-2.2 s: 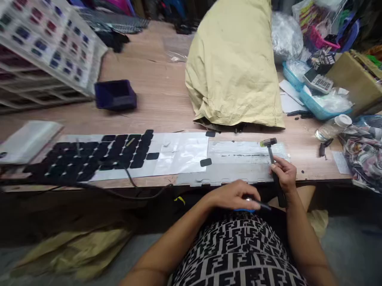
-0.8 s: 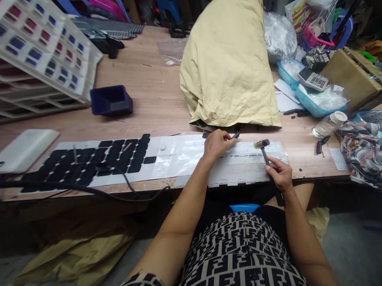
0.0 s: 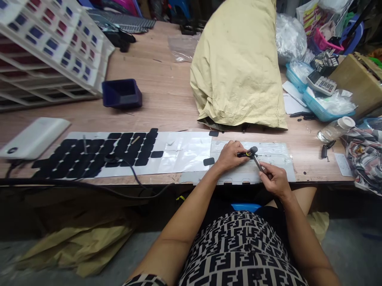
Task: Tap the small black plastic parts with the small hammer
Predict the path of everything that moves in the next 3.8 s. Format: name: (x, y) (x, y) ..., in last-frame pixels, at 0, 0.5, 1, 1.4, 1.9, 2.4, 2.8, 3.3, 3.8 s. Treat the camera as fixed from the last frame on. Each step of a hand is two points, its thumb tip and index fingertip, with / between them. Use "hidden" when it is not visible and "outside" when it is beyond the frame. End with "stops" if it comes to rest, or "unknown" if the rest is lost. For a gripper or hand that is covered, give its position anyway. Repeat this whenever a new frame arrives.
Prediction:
small hammer: (261, 168) (268, 167) (274, 164) (273, 165) (273, 164) (273, 165) (267, 167) (264, 168) (274, 162)
small black plastic part: (244, 154) (247, 155) (260, 206) hidden hidden hidden hidden hidden hidden
small black plastic part: hidden hidden hidden hidden (246, 131) (247, 143) (249, 157) stops
left hand: (249, 158)/(250, 154) (249, 158)/(250, 154) (260, 212)/(262, 210) (253, 198)/(254, 191) (250, 131)/(247, 135) (245, 147)/(244, 145) (249, 161)/(249, 155) stops
right hand: (261, 172)/(257, 163) (267, 170)/(265, 161) (272, 166)/(271, 157) (272, 167)/(270, 158) (272, 167)/(269, 158) (272, 167)/(270, 158) (266, 171)/(263, 161) (264, 171)/(259, 162) (272, 165)/(270, 156)

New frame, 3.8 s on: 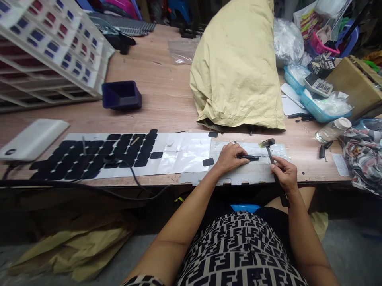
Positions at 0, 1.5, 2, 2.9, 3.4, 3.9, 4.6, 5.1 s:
small hammer: (273, 163) (272, 164) (272, 164) (266, 169) (273, 164) stops
small black plastic part: hidden (246, 129) (247, 156) (247, 156) (256, 176) hidden hidden hidden
left hand: (249, 160)/(246, 156) (249, 134)/(248, 132) (249, 161)/(249, 156) (250, 160)/(250, 155) (259, 180)/(259, 176) (254, 195)/(257, 190) (236, 127)/(232, 126) (234, 135)/(234, 131)
right hand: (271, 165)/(269, 156) (271, 165)/(269, 157) (271, 167)/(269, 158) (266, 173)/(262, 164) (271, 164)/(269, 156) stops

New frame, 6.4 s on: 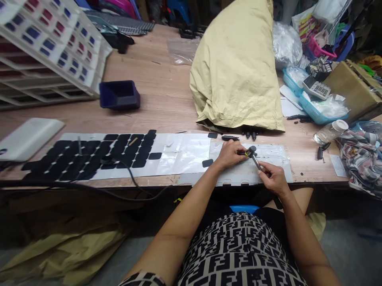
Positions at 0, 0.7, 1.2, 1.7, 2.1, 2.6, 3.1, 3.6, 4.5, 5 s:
small hammer: (259, 168) (274, 162) (274, 163) (274, 163) (274, 163) (274, 163) (268, 169) (268, 168) (280, 165) (277, 166)
small black plastic part: (243, 153) (247, 154) (262, 213) hidden hidden hidden hidden hidden hidden hidden
small black plastic part: (230, 138) (230, 138) (230, 138) (230, 138) (230, 138) (240, 143) (252, 157) (252, 156) (261, 204) hidden
left hand: (248, 157)/(247, 154) (248, 157)/(247, 153) (261, 220)/(263, 216) (256, 200)/(256, 193) (244, 151)/(246, 150) (238, 145)/(237, 143) (251, 159)/(250, 156) (251, 159)/(249, 156) (260, 205)/(257, 206) (262, 214)/(262, 211)
right hand: (260, 171)/(256, 162) (272, 163)/(270, 155) (272, 163)/(270, 156) (271, 164)/(269, 156) (271, 164)/(269, 156) (272, 164)/(270, 156) (268, 172)/(265, 162) (268, 172)/(265, 163) (279, 167)/(276, 160) (277, 169)/(274, 160)

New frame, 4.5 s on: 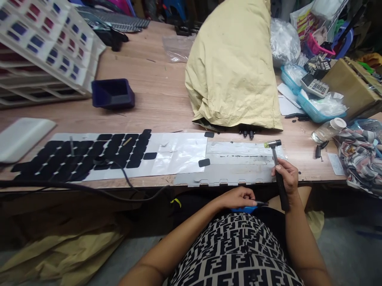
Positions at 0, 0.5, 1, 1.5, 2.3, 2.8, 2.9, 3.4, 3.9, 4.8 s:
small hammer: (277, 164) (275, 165) (273, 167) (272, 167) (261, 168) (262, 168) (260, 167) (273, 162) stops
small black plastic part: (251, 134) (251, 134) (252, 134) (250, 145) (246, 154) (248, 154) (246, 153) (252, 159) hidden hidden
left hand: (258, 205)/(254, 205) (260, 214)/(260, 210) (255, 135)/(250, 134) (244, 148)/(246, 146) (246, 157)/(247, 153) (246, 157)/(247, 153) (246, 158)/(247, 153) (248, 162)/(249, 159) (252, 198)/(254, 191) (242, 143)/(242, 142)
right hand: (277, 166)/(273, 158) (274, 168)/(271, 159) (272, 169)/(269, 159) (271, 169)/(268, 160) (260, 172)/(257, 162) (260, 172)/(258, 162) (260, 171)/(257, 163) (271, 161)/(269, 154) stops

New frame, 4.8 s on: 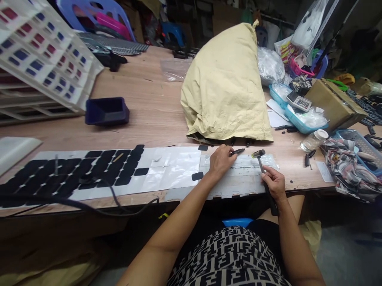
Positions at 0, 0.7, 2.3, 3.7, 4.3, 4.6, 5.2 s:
small hammer: (264, 173) (251, 177) (264, 171) (261, 172) (261, 174) (251, 179) (252, 178)
small black plastic part: (237, 152) (236, 165) hidden hidden hidden hidden hidden
left hand: (234, 154)/(234, 153) (236, 168)/(237, 165) unknown
right hand: (262, 173)/(260, 166) (251, 182)/(247, 172) (262, 172)/(260, 165) (259, 175)/(257, 168) (259, 175)/(257, 167) (251, 182)/(247, 173) (253, 181)/(249, 174)

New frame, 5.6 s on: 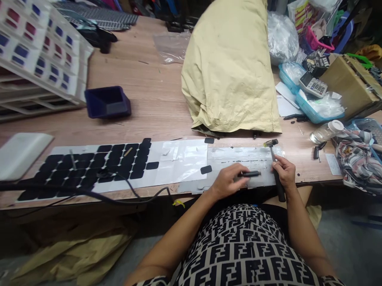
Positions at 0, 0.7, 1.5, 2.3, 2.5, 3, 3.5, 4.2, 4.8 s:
small hammer: (275, 162) (272, 164) (272, 165) (262, 168) (258, 169) (263, 169) (276, 163) stops
small black plastic part: (255, 136) (255, 136) (251, 138) (246, 157) (245, 157) (247, 157) (251, 159) hidden hidden
left hand: (249, 179)/(250, 175) (250, 197)/(253, 196) (250, 140)/(248, 141) (247, 160)/(247, 156) (247, 159)/(247, 156) (247, 160)/(247, 157) (249, 162)/(248, 159) (256, 198)/(258, 199) (260, 159)/(259, 158)
right hand: (273, 163)/(271, 156) (270, 165)/(268, 158) (271, 166)/(268, 159) (262, 172)/(258, 163) (258, 173)/(254, 164) (263, 171)/(260, 164) (274, 163)/(272, 157) stops

